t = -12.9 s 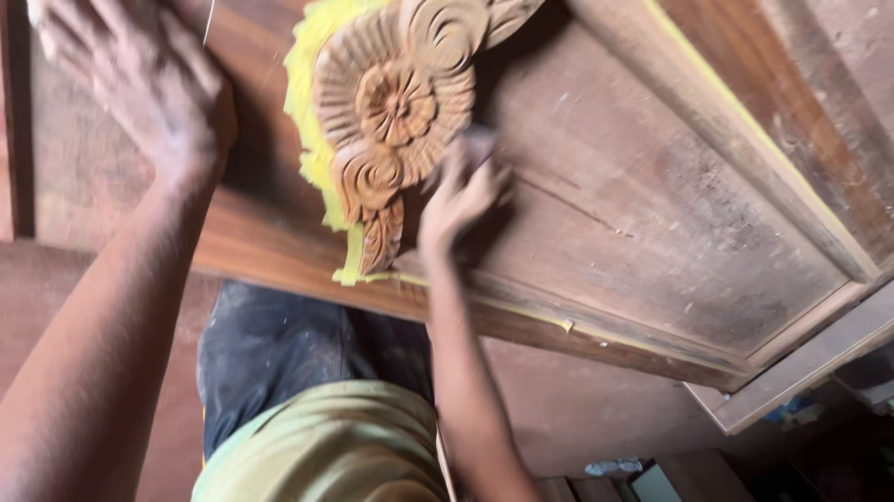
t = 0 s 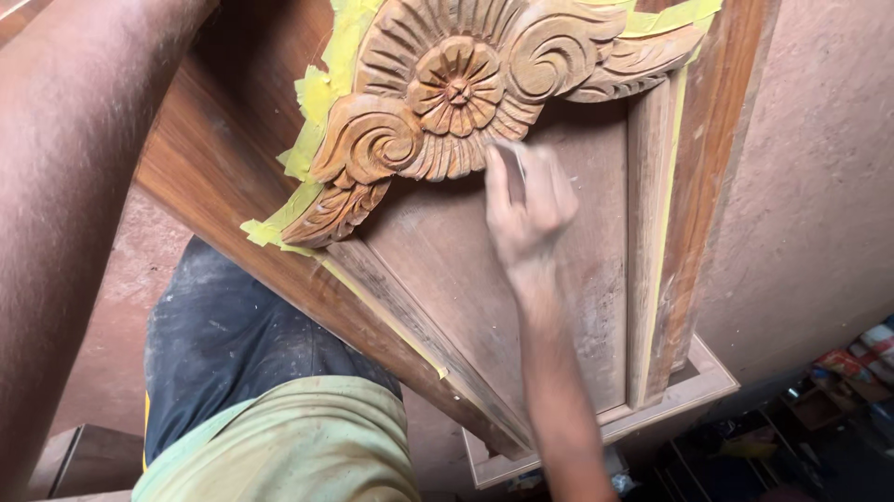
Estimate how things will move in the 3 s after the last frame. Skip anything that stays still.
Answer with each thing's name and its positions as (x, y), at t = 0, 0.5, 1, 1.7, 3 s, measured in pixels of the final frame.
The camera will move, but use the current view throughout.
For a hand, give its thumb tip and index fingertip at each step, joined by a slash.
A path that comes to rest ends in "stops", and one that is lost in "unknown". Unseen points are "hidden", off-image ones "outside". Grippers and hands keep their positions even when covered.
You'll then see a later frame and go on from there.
small folded piece of sandpaper: (511, 170) (517, 178) (504, 281) (502, 363) outside
right hand: (496, 147)/(507, 140) (484, 140)/(490, 135) (505, 272)/(496, 264) (504, 361)/(500, 344) unknown

